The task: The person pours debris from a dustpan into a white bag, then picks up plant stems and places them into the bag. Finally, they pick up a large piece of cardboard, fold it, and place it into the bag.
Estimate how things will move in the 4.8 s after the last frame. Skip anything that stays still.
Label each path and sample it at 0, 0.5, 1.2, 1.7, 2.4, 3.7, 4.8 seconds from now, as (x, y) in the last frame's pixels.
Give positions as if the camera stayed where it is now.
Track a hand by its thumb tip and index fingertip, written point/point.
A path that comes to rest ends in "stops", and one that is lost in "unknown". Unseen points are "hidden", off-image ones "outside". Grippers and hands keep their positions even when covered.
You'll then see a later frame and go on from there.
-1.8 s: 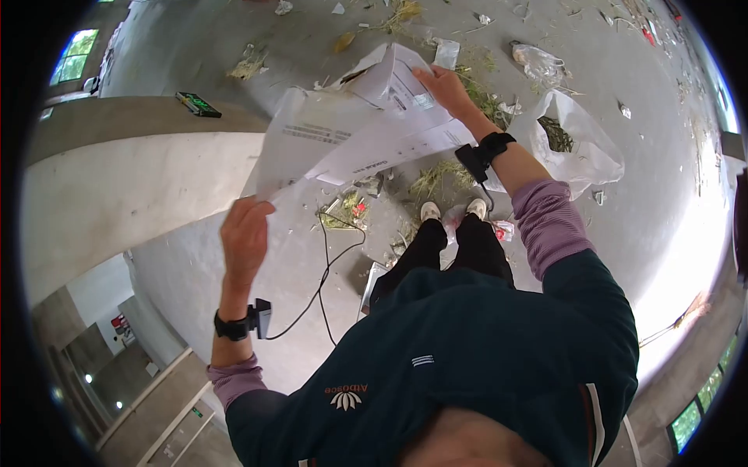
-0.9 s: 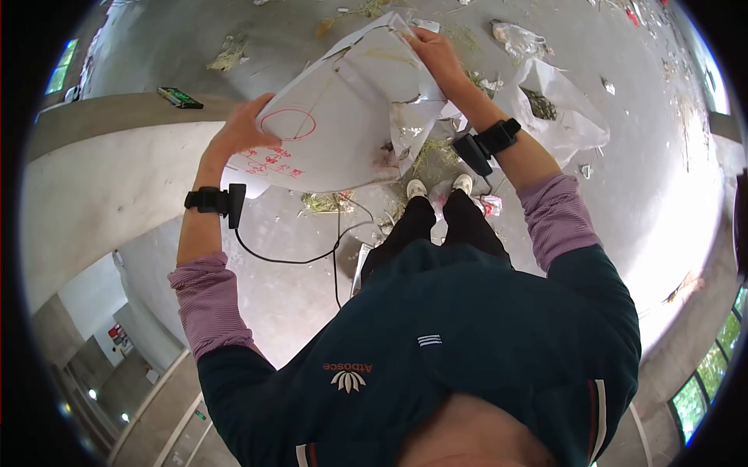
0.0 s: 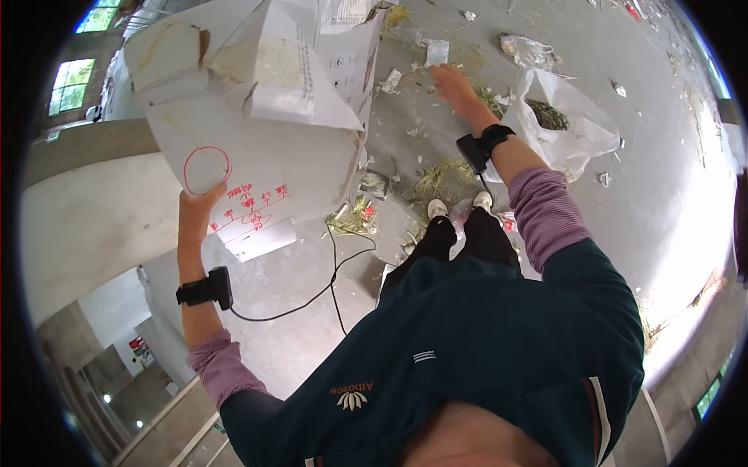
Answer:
large white printed cardboard: (269, 128) (288, 119) (299, 104) (359, 87) (408, 88) (614, 90) (588, 101)
white woven sack: (559, 126) (559, 126) (559, 126) (559, 126) (559, 126) (608, 164) (620, 154)
left hand: (222, 185)/(220, 177) (208, 194)/(200, 180) (246, 150)/(245, 151) (336, 111)/(331, 120) (375, 103)/(364, 109) (602, 44)/(621, 55) (582, 84)/(593, 98)
right hand: (435, 67)/(433, 70) (430, 62)/(412, 66) (391, 120)/(396, 116) (364, 147)/(375, 118) (377, 144)/(380, 127) (619, 180)/(614, 176) (624, 195)/(620, 196)

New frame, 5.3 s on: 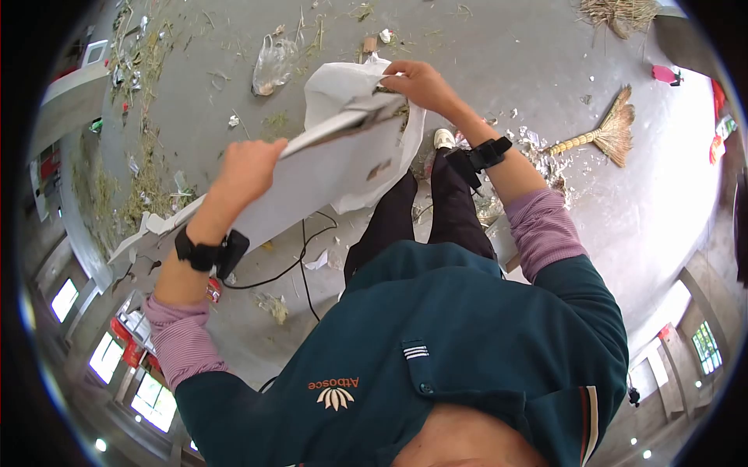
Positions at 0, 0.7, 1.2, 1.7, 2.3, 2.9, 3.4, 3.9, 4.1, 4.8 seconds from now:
large white printed cardboard: (302, 181) (339, 159) (324, 168) (317, 154) (318, 168) (338, 160) (310, 170) (284, 171) (269, 119) (350, 137)
white woven sack: (356, 99) (369, 89) (366, 88) (385, 83) (399, 94) (423, 86) (418, 81) (430, 87) (429, 91) (439, 88)
left hand: (266, 161)/(279, 148) (329, 148)/(337, 134) (309, 138)/(323, 128) (290, 119)/(300, 115) (316, 115)/(319, 111) (346, 93)/(344, 90) (335, 98)/(336, 90) (379, 123)/(379, 119) (383, 124)/(384, 118) (376, 108)/(380, 93)
right hand: (389, 82)/(391, 77) (409, 66)/(409, 61) (391, 66)/(402, 64) (410, 94)/(420, 92) (365, 150)/(376, 152) (447, 109)/(441, 117) (403, 129)/(408, 144) (413, 123)/(416, 138) (414, 136)/(413, 151) (446, 135)/(434, 144)

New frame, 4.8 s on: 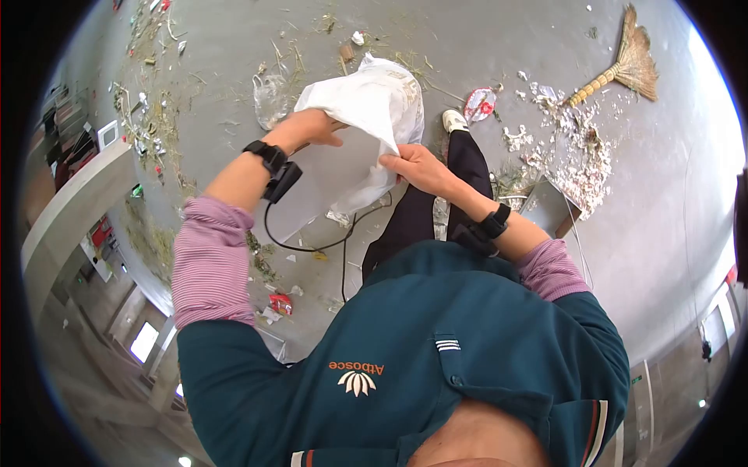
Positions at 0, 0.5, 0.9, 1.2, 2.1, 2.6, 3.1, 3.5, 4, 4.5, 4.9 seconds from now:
large white printed cardboard: (321, 175) (298, 178) (303, 197) (338, 226) (346, 207) (343, 158) (338, 126) (363, 138) (378, 138) (397, 132) (408, 124)
white woven sack: (372, 107) (355, 127) (343, 157) (327, 161) (320, 166) (314, 164) (318, 147) (316, 140) (358, 112) (370, 107) (376, 100)
left hand: (335, 142)/(338, 122) (220, 185)/(219, 158) (275, 221)/(253, 182) (325, 248)/(310, 210) (328, 230)/(325, 201) (329, 176)/(325, 157) (323, 151)/(319, 133) (363, 167)/(349, 141) (363, 136)/(338, 131) (377, 124)/(374, 119) (376, 127)/(371, 118)
right hand: (385, 160)/(381, 170) (401, 154)/(402, 163) (376, 169)/(383, 172) (354, 146)/(363, 160) (347, 125)/(351, 131) (334, 112)/(345, 113) (331, 84)/(345, 68) (364, 141)/(377, 128) (393, 134)/(396, 109) (417, 130)/(419, 106) (435, 119)/(435, 93)

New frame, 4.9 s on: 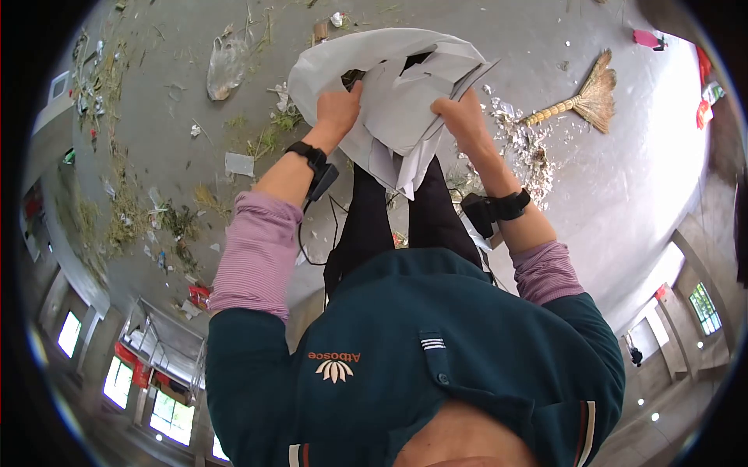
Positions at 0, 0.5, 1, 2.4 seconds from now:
large white printed cardboard: (407, 105) (425, 110) (405, 105) (400, 91)
white woven sack: (365, 76) (369, 88) (358, 96) (362, 71)
left hand: (355, 105)/(350, 95) (316, 100)/(312, 101) (310, 81)/(297, 75) (317, 87)/(329, 86)
right hand: (441, 105)/(440, 81) (467, 94)/(463, 83) (431, 91)/(449, 71) (417, 81)/(431, 66)

